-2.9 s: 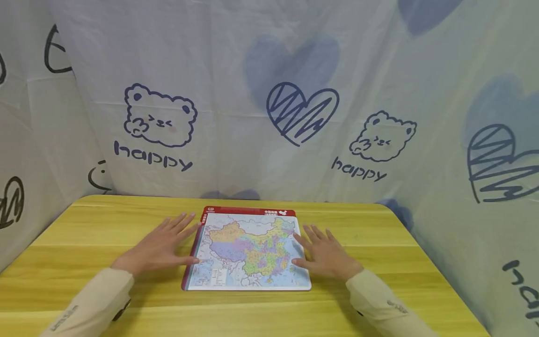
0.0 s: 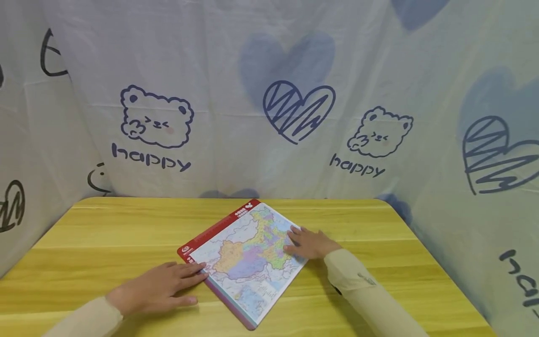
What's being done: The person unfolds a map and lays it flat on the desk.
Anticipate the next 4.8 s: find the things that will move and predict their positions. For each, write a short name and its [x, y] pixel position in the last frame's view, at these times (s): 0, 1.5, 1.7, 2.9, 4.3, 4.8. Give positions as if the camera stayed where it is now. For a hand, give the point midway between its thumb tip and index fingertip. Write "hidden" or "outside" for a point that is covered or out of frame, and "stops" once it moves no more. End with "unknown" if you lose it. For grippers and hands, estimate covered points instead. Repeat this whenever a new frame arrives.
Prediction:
folding map with red border: [246, 255] [253, 252] [247, 250] [237, 242] stops
left hand: [205, 280] [233, 231] [226, 233] [203, 247] [201, 262] [202, 262]
right hand: [284, 236] [273, 258] [274, 254] [260, 233] [241, 267] [242, 267]

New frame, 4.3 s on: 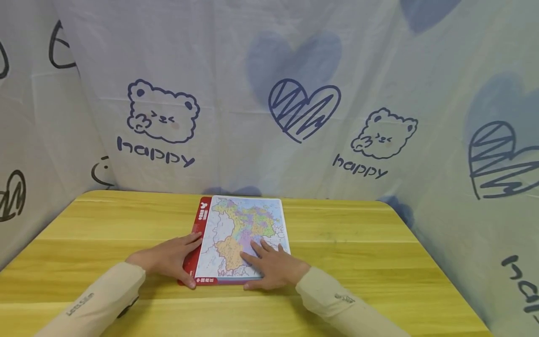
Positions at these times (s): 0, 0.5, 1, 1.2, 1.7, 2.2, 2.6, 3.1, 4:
folding map with red border: [239, 238] [239, 237] [239, 237] [239, 237] [242, 237] [242, 236] [244, 233] [248, 229] [252, 227]
right hand: [242, 264] [243, 264] [243, 267] [243, 265] [248, 260] [249, 257] [251, 252] [257, 244] [270, 239]

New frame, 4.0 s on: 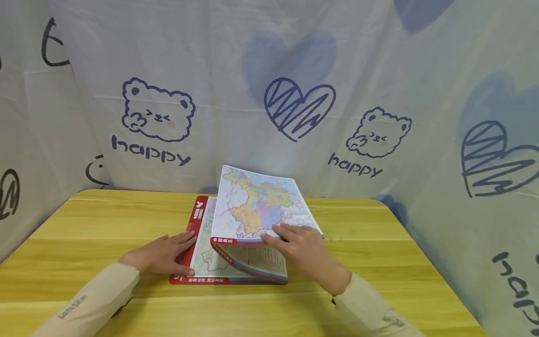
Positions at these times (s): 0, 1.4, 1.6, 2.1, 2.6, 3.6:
folding map with red border: [248, 226] [252, 221] [254, 220] [256, 214] [255, 206] [260, 204]
left hand: [198, 252] [184, 250] [182, 250] [177, 249] [167, 247] [151, 245]
right hand: [266, 237] [294, 216] [300, 214] [309, 206] [319, 199] [337, 203]

